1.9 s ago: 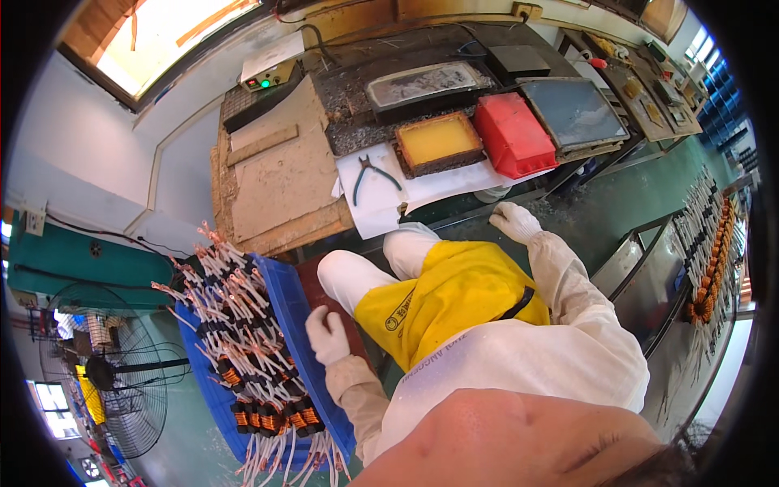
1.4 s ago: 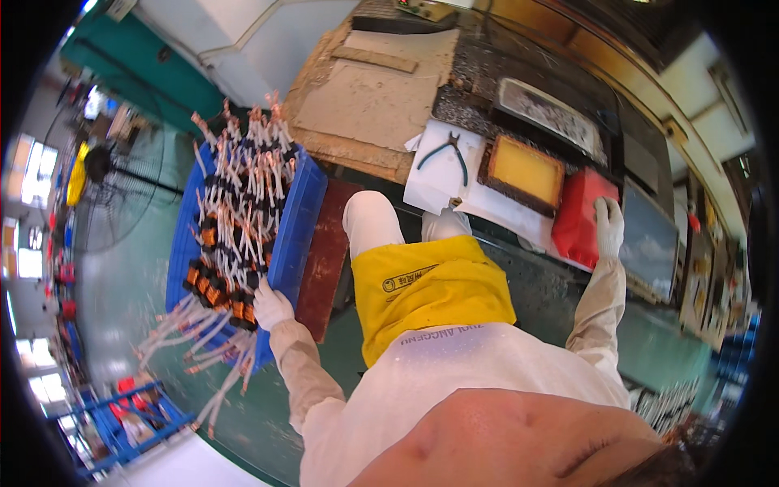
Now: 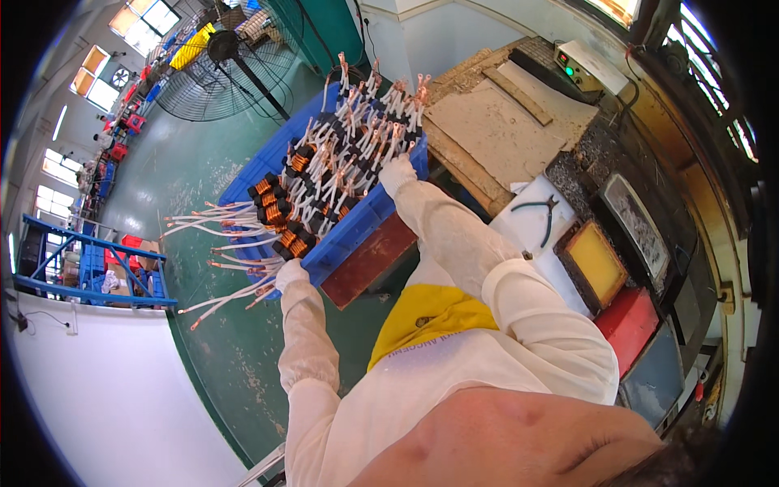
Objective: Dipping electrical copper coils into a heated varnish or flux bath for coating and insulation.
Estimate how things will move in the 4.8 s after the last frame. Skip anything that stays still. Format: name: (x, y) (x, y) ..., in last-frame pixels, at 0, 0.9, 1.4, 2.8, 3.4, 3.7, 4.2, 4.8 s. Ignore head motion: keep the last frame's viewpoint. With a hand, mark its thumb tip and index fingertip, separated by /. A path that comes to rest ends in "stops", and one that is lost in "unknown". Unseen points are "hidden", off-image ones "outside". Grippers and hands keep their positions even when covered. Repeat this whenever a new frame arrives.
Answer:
copper coil with black core and white leads: (267, 191) (267, 191) (267, 191) (267, 191) (267, 191) (268, 207) (268, 207) (229, 205)
blue plastic bin of coils: (326, 189) (329, 209) stops
left hand: (300, 269)/(302, 264) (319, 290)/(320, 282) (405, 262)/(396, 256) (333, 251)/(334, 247) (250, 212)/(245, 205) (259, 218)/(256, 208) (253, 221)/(251, 215) (213, 232)/(208, 220)
right hand: (393, 181)/(393, 176) (411, 199)/(402, 192) (459, 273)/(458, 248) (321, 291)/(326, 283) (408, 289)/(403, 282) (405, 288)/(401, 282) (402, 292)/(400, 285) (397, 280)/(392, 269)

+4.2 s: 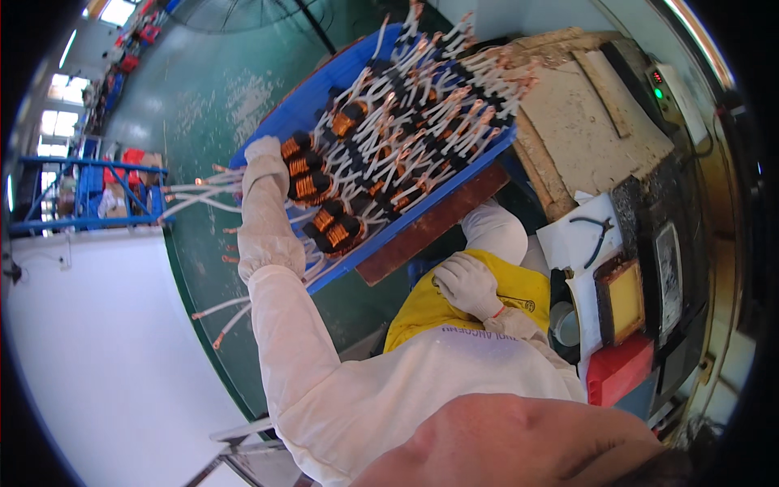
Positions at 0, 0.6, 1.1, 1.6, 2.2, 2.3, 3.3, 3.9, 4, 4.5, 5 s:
copper coil with black core and white leads: (298, 152) (250, 178) (429, 300) (511, 282) (507, 269) (508, 268) (508, 280) (503, 280) (499, 278) (505, 279) (511, 287)
left hand: (275, 158)/(272, 149) (227, 192)/(221, 175) (410, 319)/(429, 303) (497, 276)/(524, 269) (468, 220)/(469, 208) (470, 214)/(471, 204) (491, 197)/(494, 203) (480, 182)/(487, 209) (471, 180)/(483, 206) (418, 157)/(431, 158) (447, 120)/(479, 132)
right hand: (441, 282)/(440, 274) (446, 280)/(444, 269) (475, 308)/(486, 291) (506, 316)/(540, 277) (501, 295)/(525, 259) (503, 294)/(526, 259) (508, 305)/(525, 271) (501, 302)/(518, 269) stops

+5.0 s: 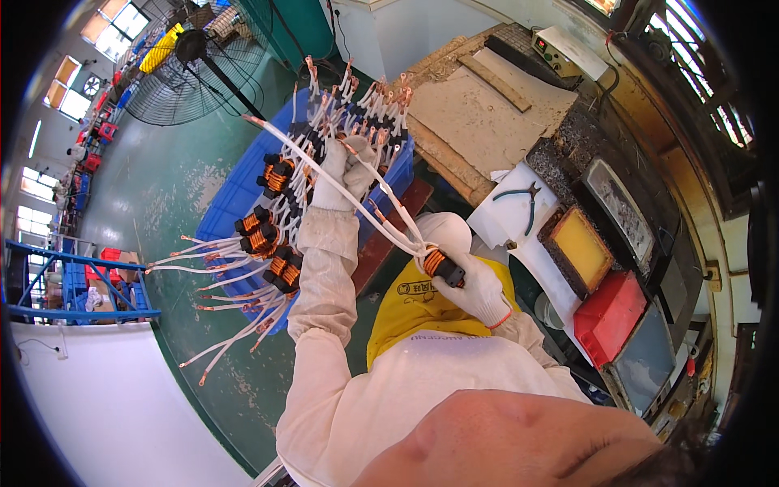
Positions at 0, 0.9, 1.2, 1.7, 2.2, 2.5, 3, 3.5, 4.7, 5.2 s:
copper coil with black core and white leads: (442, 267) (454, 258) (449, 262) (453, 261) (448, 264) (446, 264) (448, 264) (457, 258) (450, 268) (459, 268)
left hand: (328, 142)/(358, 144) (363, 217)/(381, 240) (394, 259)/(409, 275) (385, 251)/(394, 255) (265, 149)/(300, 136) (226, 148)/(252, 147) (292, 162)/(319, 158) (385, 293)/(393, 305) (362, 270)/(380, 253) (377, 264)/(393, 250)
right hand: (438, 283)/(444, 252) (452, 274)/(457, 246) (449, 277)/(455, 247) (451, 276)/(457, 246) (447, 280)/(452, 248) (448, 279)/(452, 248) (449, 280)/(453, 250) (455, 271)/(463, 245) (446, 298)/(467, 260) (467, 292)/(475, 264)

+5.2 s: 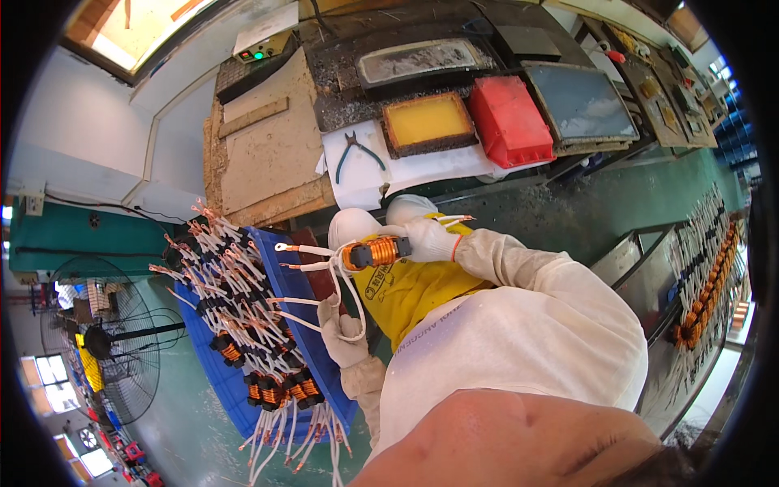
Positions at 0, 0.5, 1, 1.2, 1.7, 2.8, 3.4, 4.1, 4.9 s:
copper coil with black core and white leads: (375, 252) (460, 192) (530, 126) (530, 116) (524, 107) (513, 98) (510, 96) (520, 100) (524, 105)
left hand: (330, 322)/(325, 301) (378, 250)/(377, 222) (467, 140)/(474, 123) (465, 137)/(470, 119) (461, 144)/(467, 131) (457, 148)/(458, 137) (449, 144)/(454, 133) (453, 132)/(458, 116) (456, 137)/(466, 126)
right hand: (404, 254)/(381, 234) (482, 200)/(473, 176) (548, 149)/(547, 124) (544, 140)/(546, 111) (529, 127)/(540, 101) (522, 112)/(525, 89) (519, 110)/(525, 85) (526, 117)/(533, 100) (528, 124)/(537, 109)

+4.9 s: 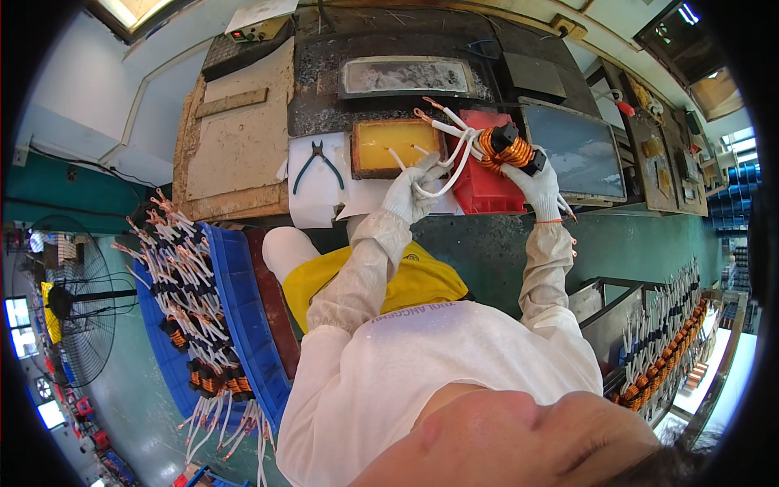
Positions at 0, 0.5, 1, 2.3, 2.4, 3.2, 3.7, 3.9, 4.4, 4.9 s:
copper coil with black core and white leads: (506, 149) (506, 148) (505, 151) (478, 109) (478, 108) (477, 108) (481, 106) stops
left hand: (423, 169)/(438, 158) (422, 171)/(437, 157) (417, 163)/(431, 148) (408, 101)/(414, 91) (409, 100)/(414, 90) (410, 96)/(415, 93) (413, 92)/(418, 84) stops
right hand: (506, 169)/(521, 154) (503, 168)/(521, 153) (516, 169)/(533, 135) (480, 115)/(488, 70) (480, 115)/(488, 69) (476, 107)/(484, 71) (479, 103)/(484, 62) stops

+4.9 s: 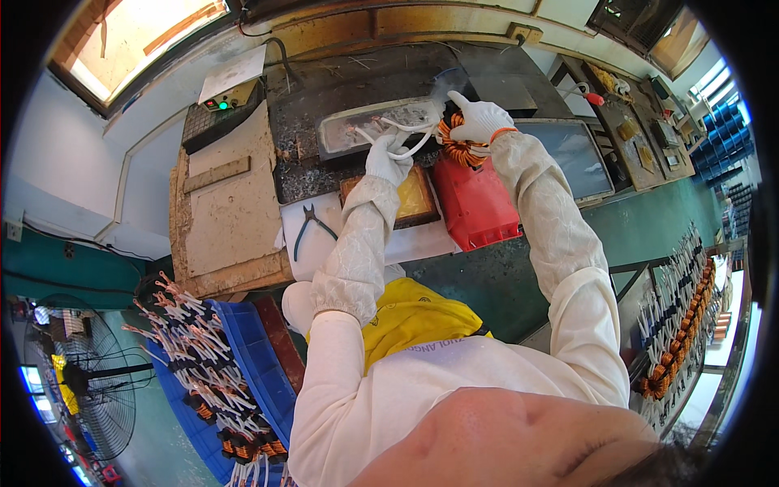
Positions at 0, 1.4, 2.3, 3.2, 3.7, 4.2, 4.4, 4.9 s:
copper coil with black core and white leads: (460, 138) (458, 137) (457, 136) (462, 139) (461, 144) (472, 154) (479, 157) (485, 165)
left hand: (392, 139)/(394, 128) (385, 140)/(396, 131) (383, 141)/(397, 131) (389, 140)/(401, 129) (388, 143)/(401, 132) (400, 142)/(413, 137) (403, 155)/(410, 156) (471, 248)/(473, 226)
right hand: (458, 136)/(453, 94) (455, 137)/(450, 96) (454, 136)/(450, 96) (465, 143)/(461, 102) (464, 152)/(467, 107) (476, 166)/(488, 126) (482, 174)/(499, 134) (482, 186)/(502, 147)

